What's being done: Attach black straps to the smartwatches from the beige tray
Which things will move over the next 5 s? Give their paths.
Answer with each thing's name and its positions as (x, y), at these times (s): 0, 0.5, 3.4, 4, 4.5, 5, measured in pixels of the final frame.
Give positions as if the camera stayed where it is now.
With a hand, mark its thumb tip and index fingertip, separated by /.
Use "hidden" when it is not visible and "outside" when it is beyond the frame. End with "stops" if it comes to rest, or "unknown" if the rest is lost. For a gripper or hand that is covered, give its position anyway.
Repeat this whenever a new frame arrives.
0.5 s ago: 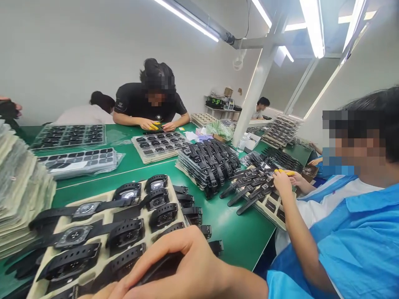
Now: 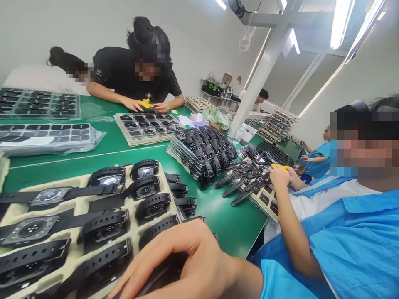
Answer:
black smartwatch with strap: (128, 248) (115, 221) (89, 216) stops
black smartwatch with strap: (28, 229) (28, 229) hidden hidden outside outside

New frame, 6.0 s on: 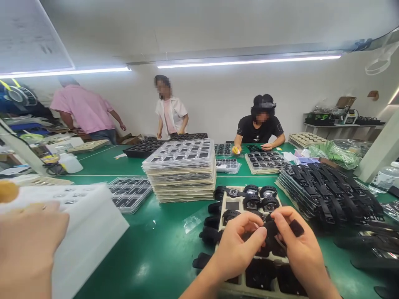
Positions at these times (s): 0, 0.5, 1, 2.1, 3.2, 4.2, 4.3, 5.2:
black smartwatch with strap: (272, 235) (273, 233) (258, 233) (260, 233) (262, 255) (263, 251) (263, 251) (272, 229)
left hand: (273, 231)/(265, 227) (275, 240)/(273, 226) (249, 224)/(258, 212) (272, 241)/(273, 222) (267, 231)/(271, 246) (261, 227)/(273, 248) (262, 228)/(272, 250) (269, 240)/(272, 217)
right hand: (279, 214)/(274, 221) (277, 215)/(276, 219) (283, 224)/(266, 217) (274, 216)/(263, 209) (263, 211)/(264, 223) (265, 181)/(266, 190) (265, 181)/(266, 190) (276, 214)/(267, 222)

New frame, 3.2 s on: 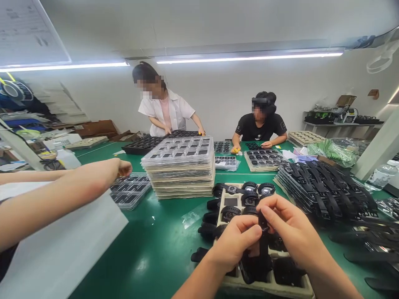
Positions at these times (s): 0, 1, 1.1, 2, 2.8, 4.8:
black smartwatch with strap: (257, 249) (258, 245) (258, 245) (267, 224) (247, 228) (273, 247)
left hand: (262, 226)/(265, 240) (257, 222)/(267, 242) (257, 223)/(267, 244) (264, 234)/(267, 212) (256, 229)/(261, 224) (292, 281)/(279, 242)
right hand: (259, 207)/(260, 218) (261, 178)/(262, 187) (261, 177)/(262, 186) (272, 210)/(263, 218) (263, 235)/(253, 218) unknown

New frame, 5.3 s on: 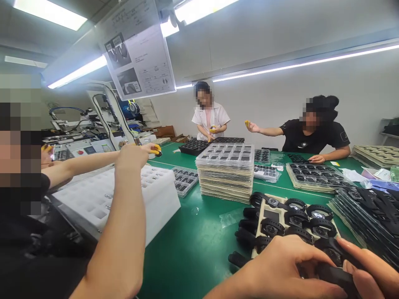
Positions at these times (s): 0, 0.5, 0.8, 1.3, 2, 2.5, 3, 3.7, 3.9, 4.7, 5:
black smartwatch with strap: (337, 278) (334, 272) (335, 267) (325, 260) (322, 252) (330, 262) (347, 271) (322, 211) (275, 203) (272, 211) (272, 211)
black smartwatch with strap: (273, 203) (273, 203) (273, 203) (273, 203) (273, 203) (273, 203) (273, 203) (273, 203) (272, 202) (270, 200) (279, 177)
left hand: outside/(353, 285) outside/(337, 266) (342, 291)/(332, 261) (338, 285)/(328, 247) (323, 257)/(326, 244) (325, 261)/(325, 250) (319, 262)/(331, 254) (254, 208)/(260, 211) (235, 200)/(240, 201) (240, 204)/(245, 208) (231, 198)/(236, 199)

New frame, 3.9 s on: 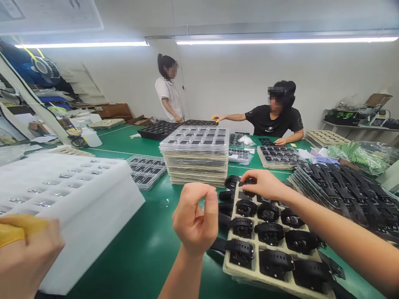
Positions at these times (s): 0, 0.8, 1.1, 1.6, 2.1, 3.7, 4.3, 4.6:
black smartwatch with strap: (249, 186) (247, 194) stops
black smartwatch with strap: (247, 184) (244, 183) (254, 161) (280, 208) (289, 226) (285, 224) (284, 224) (287, 221)
left hand: (209, 193)/(215, 194) (215, 198)/(222, 201) (204, 191)/(211, 191) (284, 208)/(282, 209) (274, 204)/(280, 215) (291, 230)/(290, 217) (287, 222)/(281, 207) (284, 218)/(280, 198)
right hand: (244, 186)/(242, 184) (243, 178)/(245, 175) (254, 166)/(254, 166) (297, 206)/(281, 203) (309, 212)/(288, 212) (293, 214)/(288, 230) (312, 215)/(293, 196) unknown

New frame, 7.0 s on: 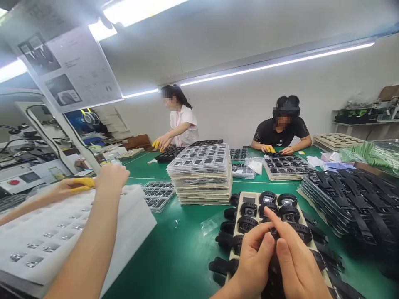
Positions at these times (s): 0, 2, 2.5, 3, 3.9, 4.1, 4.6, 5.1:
black smartwatch with strap: (274, 245) hidden hidden (286, 230) (284, 236) (282, 237) (290, 247) (295, 268)
right hand: (276, 241)/(264, 215) outside unknown

